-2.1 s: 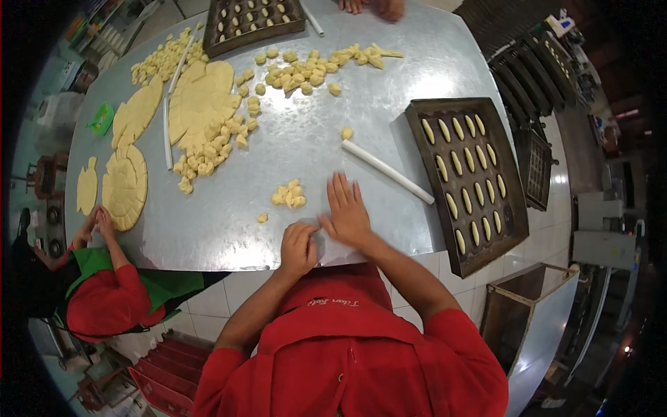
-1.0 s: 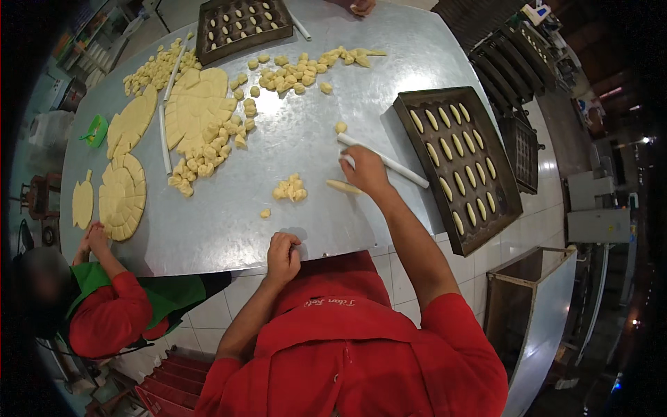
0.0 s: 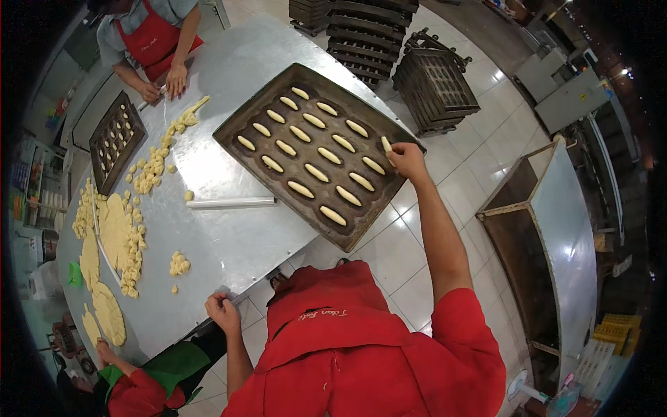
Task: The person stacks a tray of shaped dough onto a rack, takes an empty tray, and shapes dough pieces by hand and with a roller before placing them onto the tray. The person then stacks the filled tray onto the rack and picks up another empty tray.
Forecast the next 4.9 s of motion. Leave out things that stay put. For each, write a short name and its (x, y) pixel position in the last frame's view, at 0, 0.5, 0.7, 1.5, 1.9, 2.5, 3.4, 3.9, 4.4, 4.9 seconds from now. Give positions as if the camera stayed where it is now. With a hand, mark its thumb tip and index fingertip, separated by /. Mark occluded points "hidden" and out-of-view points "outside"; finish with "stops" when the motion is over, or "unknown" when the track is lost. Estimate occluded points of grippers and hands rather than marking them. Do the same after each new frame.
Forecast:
dark metal baking tray: (316, 154) (316, 154) (316, 152) (360, 156) (395, 156) (435, 112) (460, 41) (472, 39) (460, 25) (454, 26)
small yellow dough piece: (387, 147) (382, 151) (384, 151) (424, 140) (452, 149) (480, 119) (492, 47) (494, 45) (481, 39) (475, 42)
left hand: (223, 302)/(223, 298) (252, 270)/(255, 267) (269, 245)/(270, 244) (277, 176)/(289, 175) (317, 184)/(322, 181) (361, 125)/(364, 128) (376, 17)/(359, 23) (361, 18)/(352, 20) (366, 5)/(362, 11) (360, 10)/(354, 16)
right hand: (388, 152)/(388, 152) (386, 157)/(387, 153) (391, 158)/(402, 141) (418, 233)/(439, 221) (452, 229)/(461, 220) (478, 183)/(493, 178) (514, 111)/(504, 106) (517, 101)/(510, 90) (501, 74)/(500, 66) (498, 71)/(495, 68)

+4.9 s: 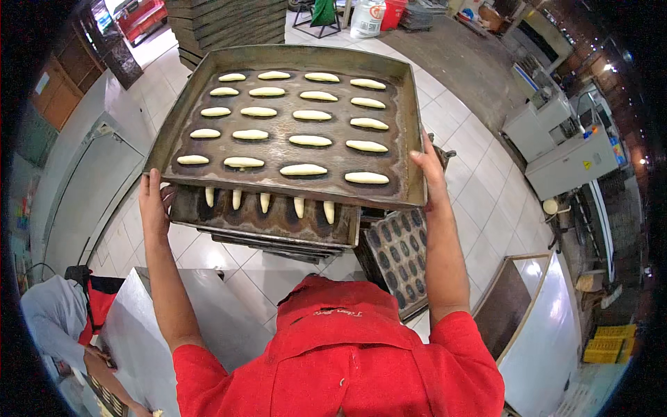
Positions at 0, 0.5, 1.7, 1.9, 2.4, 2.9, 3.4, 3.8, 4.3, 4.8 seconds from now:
dark metal baking tray: (288, 123) (315, 120) (315, 120) (318, 127) (309, 132) (295, 155) stops
dark metal baking tray: (402, 256) (402, 256) (402, 256) (407, 246) (419, 249) (446, 280) (455, 331) (392, 285) (302, 368) (307, 393)
left hand: (151, 170)/(158, 167) (188, 272)/(179, 271) (426, 221)/(417, 205) (403, 218)/(400, 207) (403, 206)/(398, 200) (385, 320)/(379, 308) (338, 387)/(332, 381) (352, 402)/(343, 398) (385, 412)/(380, 411) (431, 387)/(430, 385)
right hand: (416, 152)/(416, 126) (415, 215)/(411, 217) (377, 230)/(375, 219) (378, 227)/(378, 218) (391, 231)/(392, 217) (429, 245)/(428, 232) (486, 303)/(491, 291) (501, 266)/(491, 253) (392, 342)/(380, 339) (378, 362)/(372, 362)

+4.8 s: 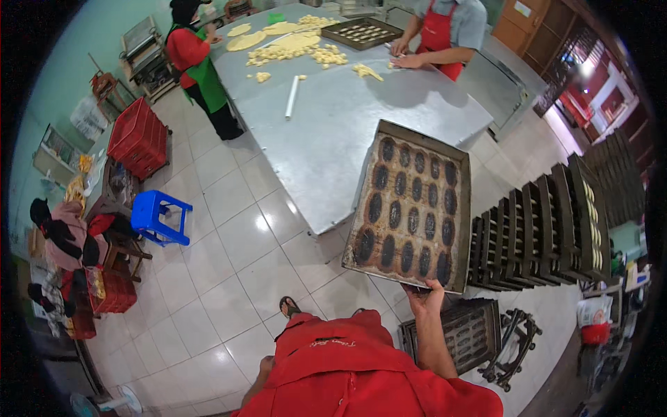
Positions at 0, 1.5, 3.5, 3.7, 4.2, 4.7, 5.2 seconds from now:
dark metal baking tray: (411, 206) (391, 197) stops
white rolling pin: (292, 97) (292, 97) (371, 161) (349, 158) (294, 144) outside outside
small yellow dough piece: hidden hidden (268, 109) (289, 113) (285, 98) (281, 80) (281, 80)
left hand: (279, 353)/(279, 353) (216, 298)/(220, 300) (265, 106)/(271, 101) (282, 108)/(291, 105) (273, 104)/(288, 92) outside outside
right hand: (429, 279)/(424, 275) (333, 166)/(346, 156) (348, 181)/(359, 185) (336, 180)/(345, 179) (289, 137)/(301, 128) outside/(302, 2) unknown

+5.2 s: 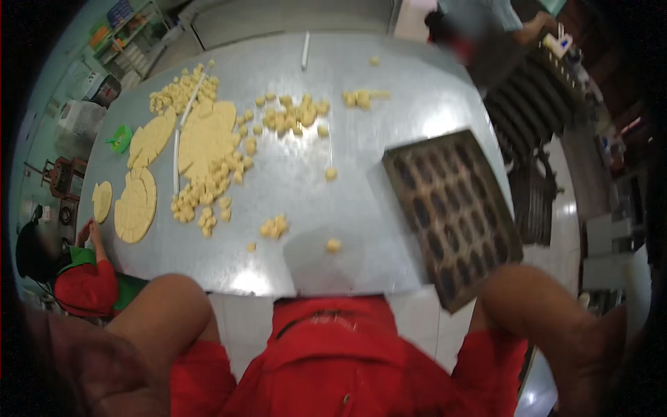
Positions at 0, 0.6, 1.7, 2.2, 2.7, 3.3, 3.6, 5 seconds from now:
white rolling pin: (610, 296) hidden hidden hidden hidden (369, 218) (347, 256) (370, 213)
right hand: (611, 350)/(609, 345) (613, 361)/(612, 363) unknown

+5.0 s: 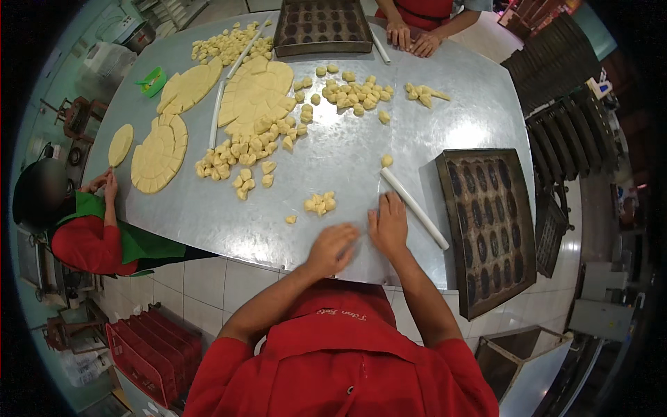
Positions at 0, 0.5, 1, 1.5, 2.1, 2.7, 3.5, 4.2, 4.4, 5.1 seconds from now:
white rolling pin: (414, 207) (414, 207) (414, 207) (414, 207) (414, 207) (390, 244) (400, 236) (444, 200) stops
small yellow dough piece: hidden hidden (377, 215) (455, 184) (448, 174) (455, 180) stops
small yellow dough piece: hidden (310, 206) (316, 256) (312, 253) (315, 251) (373, 236) (381, 225) hidden hidden (377, 213)
left hand: (350, 253)/(357, 236) (310, 216)/(310, 201) (317, 265)/(319, 247) (313, 261)/(313, 246) (314, 260)/(315, 245) (365, 248)/(380, 234) (372, 249)/(376, 220) (348, 245)/(351, 233) (323, 223)/(317, 213) (323, 258)/(322, 240)
right hand: (371, 218)/(382, 200) (351, 216)/(363, 186) (387, 218)/(391, 212) (453, 195)/(458, 192) (445, 178)/(453, 175) (388, 249)/(392, 233) (394, 243)/(397, 230) (365, 217)/(379, 194) (349, 275)/(361, 242) (383, 217)/(384, 211)

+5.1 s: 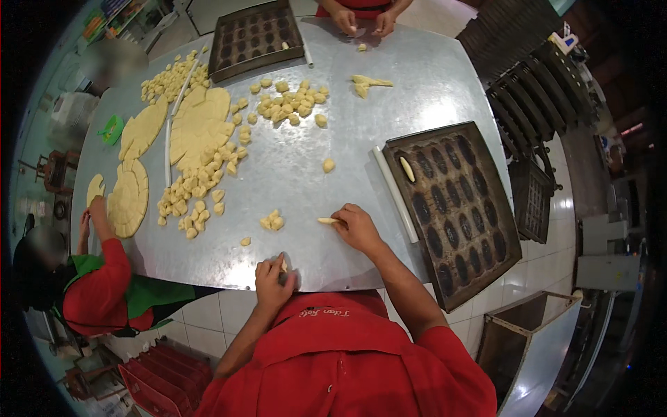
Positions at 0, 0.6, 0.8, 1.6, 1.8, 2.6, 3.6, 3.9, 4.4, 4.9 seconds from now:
white rolling pin: (396, 194) (396, 194) (396, 194) (340, 230) (341, 247) (394, 191) (394, 191) (394, 191) (394, 191) (346, 245)
small yellow dough piece: (328, 220) (424, 163) stops
small yellow dough piece: (283, 267) (305, 250) (310, 247) (329, 234) (329, 234) hidden (330, 211) (436, 156) stops
small yellow dough piece: hidden hidden hidden hidden hidden hidden (280, 260) (285, 257) (326, 237) (333, 238)
left hand: (287, 272)/(283, 255) (302, 255)/(303, 245) (322, 249)/(330, 235) (322, 226)/(315, 197) (327, 257)/(318, 227) (292, 243)/(293, 227) (284, 269)/(282, 254) (284, 264)/(283, 253) (323, 249)/(331, 238) (323, 248)/(321, 223)
right hand: (338, 221)/(338, 215) (419, 166)/(427, 158) (382, 201)/(391, 185) (337, 222)/(343, 195) (342, 252)/(345, 231) (313, 228)/(322, 201) (341, 215)/(342, 210) (437, 160)/(439, 157) (378, 206)/(385, 192) (342, 245)/(344, 222)

